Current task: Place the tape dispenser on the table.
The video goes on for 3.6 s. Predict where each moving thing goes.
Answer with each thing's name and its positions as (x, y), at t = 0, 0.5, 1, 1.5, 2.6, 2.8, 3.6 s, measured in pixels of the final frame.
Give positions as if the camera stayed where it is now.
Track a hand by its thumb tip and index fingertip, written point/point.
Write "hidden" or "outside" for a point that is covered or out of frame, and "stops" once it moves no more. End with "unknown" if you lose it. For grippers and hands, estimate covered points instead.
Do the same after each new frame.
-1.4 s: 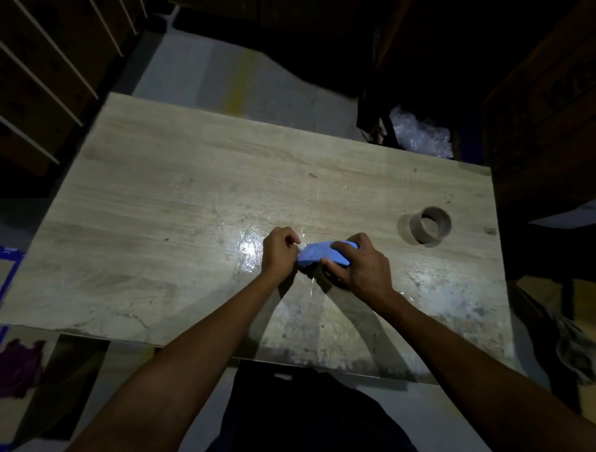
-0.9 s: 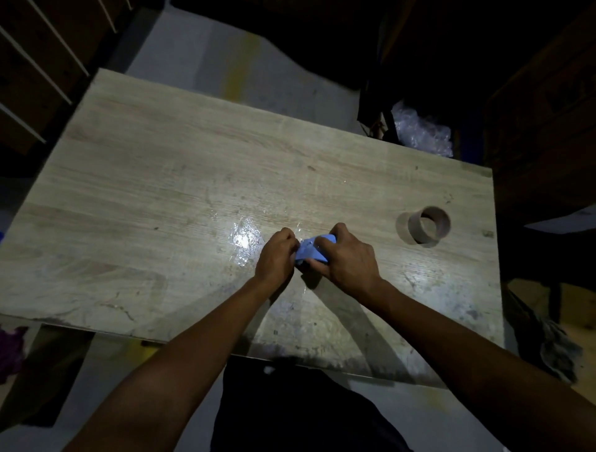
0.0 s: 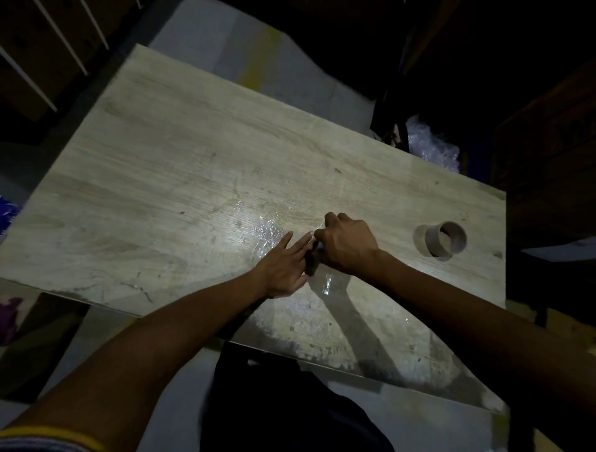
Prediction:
blue tape dispenser with tape roll: (319, 252) (304, 245) (317, 253) (371, 260) (355, 266) (354, 267) (355, 271)
left hand: (309, 276)/(316, 251) (311, 279)/(310, 257) (313, 282)/(317, 250) (297, 248)/(291, 233) (353, 258)/(341, 259) (348, 262)/(340, 262) (348, 263)/(341, 270)
right hand: (310, 248)/(321, 237) (285, 227)/(294, 225) (301, 227)/(312, 224) (363, 237)/(372, 247) (374, 255)/(365, 259) (376, 256)/(368, 258) (373, 267)/(376, 262)

